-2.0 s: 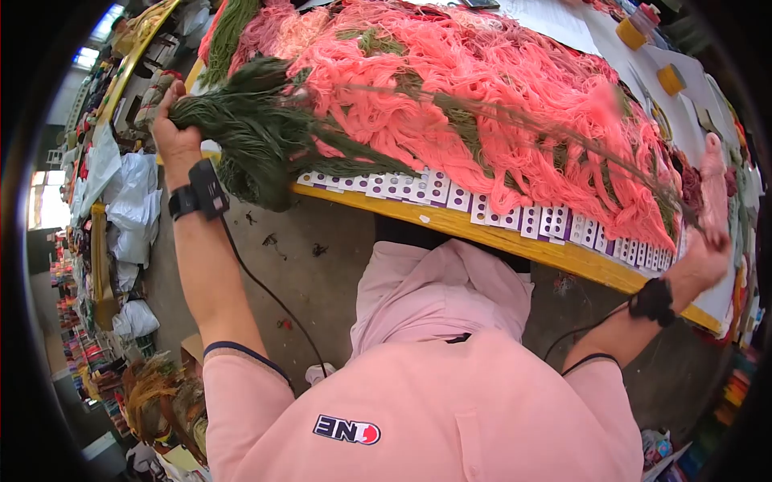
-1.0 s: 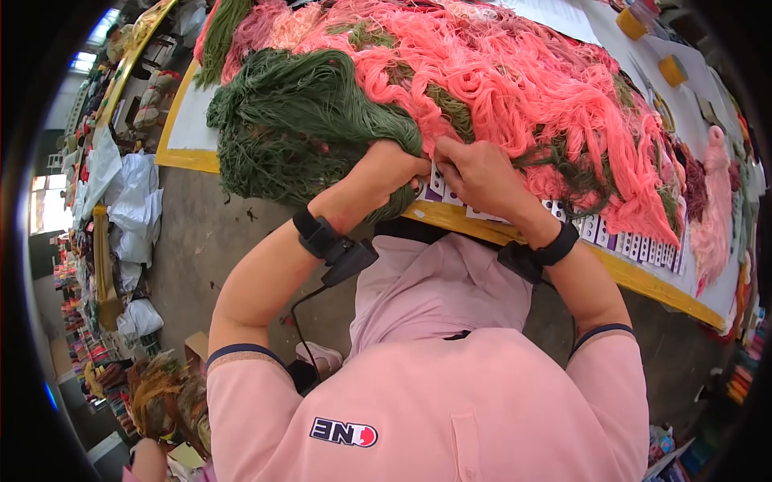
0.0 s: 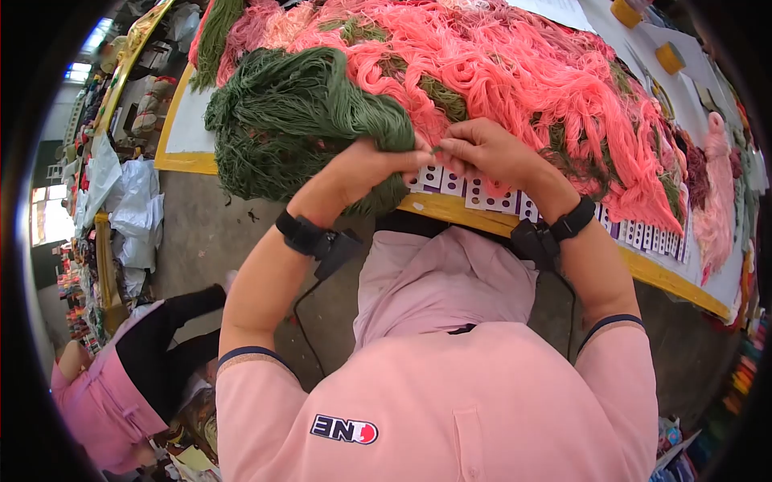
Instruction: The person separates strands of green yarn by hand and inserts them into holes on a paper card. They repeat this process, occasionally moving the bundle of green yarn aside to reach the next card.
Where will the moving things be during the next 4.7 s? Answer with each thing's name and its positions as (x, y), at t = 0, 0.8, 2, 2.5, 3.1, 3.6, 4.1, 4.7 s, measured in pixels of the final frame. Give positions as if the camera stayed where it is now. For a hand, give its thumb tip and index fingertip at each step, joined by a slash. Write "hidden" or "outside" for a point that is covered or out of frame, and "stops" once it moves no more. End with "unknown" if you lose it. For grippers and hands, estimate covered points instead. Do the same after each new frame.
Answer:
dark green yarn bundle: (302, 123) (232, 82) (343, 99) (336, 92) (341, 94) (331, 102) stops
right hand: (443, 152)/(447, 165) (510, 133)/(512, 129) (481, 142)/(461, 131) (474, 123)/(471, 124) (477, 144)/(471, 151) (447, 168)/(446, 172) (471, 161)/(464, 173) (469, 169)/(463, 178)

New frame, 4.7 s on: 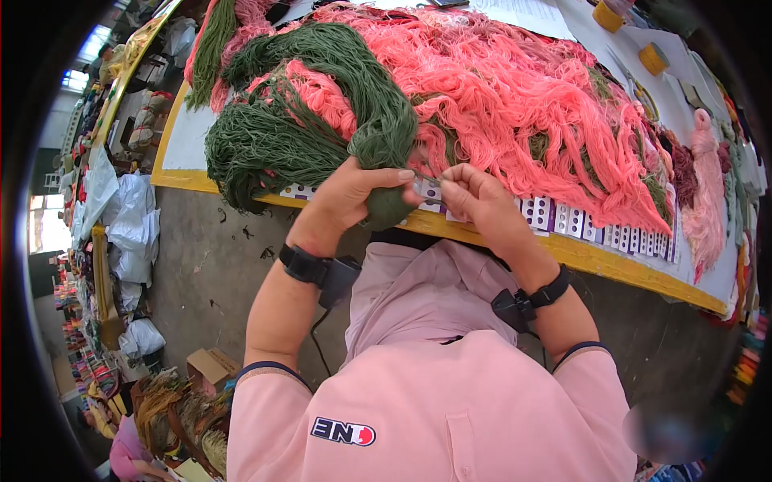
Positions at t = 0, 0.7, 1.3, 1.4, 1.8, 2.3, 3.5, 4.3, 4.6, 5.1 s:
dark green yarn bundle: (316, 127) (270, 135) (299, 130) (300, 129) (301, 131) (303, 131) (312, 122) stops
left hand: (409, 179)/(417, 166) (251, 87)/(262, 84) (417, 181)/(423, 180) (416, 183)/(421, 183) (428, 190)/(427, 191) (415, 180)/(410, 180) (404, 135)/(434, 138) (416, 168)/(418, 142) (414, 172)/(414, 144) (412, 174)/(415, 145)
right hand: (447, 184)/(442, 192) (688, 197)/(683, 192) (447, 181)/(449, 179) (447, 181)/(448, 178) (444, 180)/(443, 174) (446, 182)/(451, 175) (480, 138)/(469, 132) (440, 175)/(437, 178) (449, 172)/(445, 177) (426, 181)/(424, 181)

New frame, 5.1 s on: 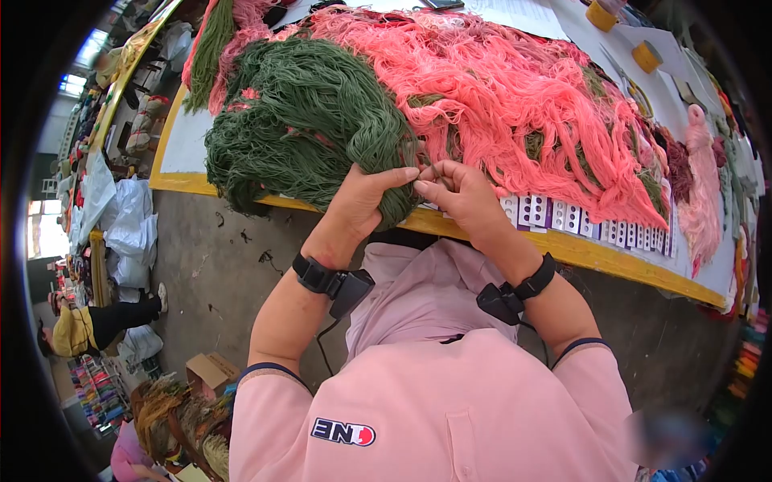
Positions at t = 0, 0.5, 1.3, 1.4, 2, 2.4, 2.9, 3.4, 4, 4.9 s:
dark green yarn bundle: (309, 124) (306, 124) (306, 125) (306, 125) (305, 123) (299, 125) (268, 130) (318, 134) (315, 135) (255, 114)
left hand: (411, 172)/(413, 145) (409, 167)/(412, 146) (410, 172)/(411, 143) (408, 169)/(408, 139) (415, 175)/(414, 138) (250, 115)/(268, 85) (221, 88)/(225, 91) (444, 192)/(449, 192) (429, 194)/(422, 188) (208, 59)/(212, 58)
right hand: (425, 180)/(423, 179) (436, 175)/(433, 179) (421, 178)/(418, 177) (420, 177)/(419, 175) (423, 157)/(418, 160) (494, 172)/(484, 181) (708, 207)/(708, 203) (470, 191)/(469, 187) (470, 186)/(470, 183) (471, 180)/(462, 184)

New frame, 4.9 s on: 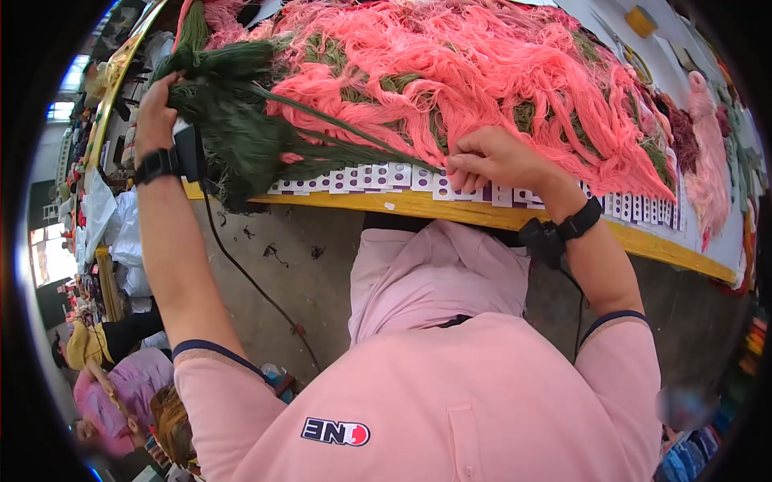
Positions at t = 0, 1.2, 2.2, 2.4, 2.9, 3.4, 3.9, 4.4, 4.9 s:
dark green yarn bundle: (235, 114) (309, 103) (296, 111) (297, 109) (298, 109) (297, 109) (299, 108) (298, 108) (244, 111)
left hand: (181, 69)/(185, 67) (425, 116)/(445, 118) (410, 141)/(419, 129) (416, 149)/(420, 133) (409, 146)/(419, 129) (406, 142)/(419, 130) (423, 155)/(419, 126) (405, 154)/(414, 134) (157, 99)/(166, 84)
right hand: (457, 158)/(449, 163) (486, 151)/(462, 147) (455, 157)/(449, 159) (454, 159)/(449, 163) (455, 160)/(449, 165) (436, 166)/(432, 166) (447, 164)/(442, 168) (452, 163)/(446, 168) (689, 164)/(695, 169)

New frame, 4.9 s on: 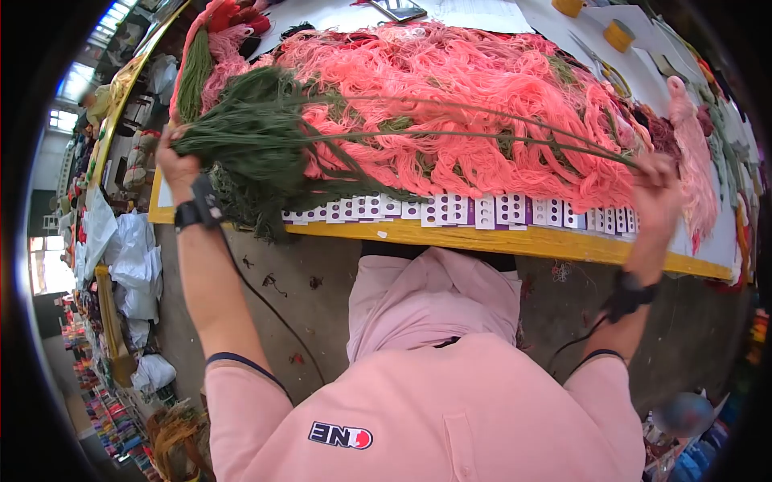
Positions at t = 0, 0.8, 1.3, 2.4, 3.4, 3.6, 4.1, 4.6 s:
dark green yarn bundle: (251, 145) (308, 161) (307, 160) (306, 160) (307, 159) (305, 160) (312, 159) (286, 151)
left hand: (166, 126)/(175, 112) (434, 200)/(440, 198) (436, 206)/(432, 203) (426, 203)/(423, 201) (415, 194)/(414, 187) (410, 187)/(416, 184) (430, 200)/(433, 193) (238, 108)/(250, 101)
right hand: (666, 168)/(672, 172) (461, 197)/(462, 197) (456, 196)/(458, 195) (453, 193)/(455, 188) (452, 206)/(456, 198) (451, 210)/(455, 201) (446, 190)/(453, 204) (443, 197)/(451, 208)

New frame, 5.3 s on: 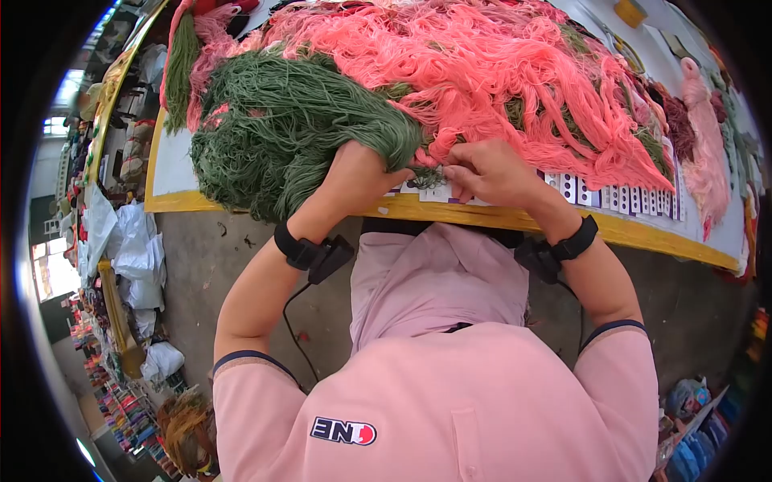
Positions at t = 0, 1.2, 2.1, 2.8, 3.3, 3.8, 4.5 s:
dark green yarn bundle: (289, 130) (252, 127) (285, 128) (211, 108) (274, 69) (308, 97) (302, 103)
left hand: (406, 173)/(404, 149) (205, 105)/(213, 94) (374, 183)/(367, 166) (157, 64)/(160, 64) (281, 12)/(307, 21) (400, 114)/(438, 115) (419, 158)/(420, 130)
right hand: (449, 171)/(456, 179) (452, 172)/(455, 177) (451, 171)/(455, 174) (451, 171)/(454, 175) (472, 138)/(472, 152) (433, 149)/(431, 153) (462, 154)/(455, 160)

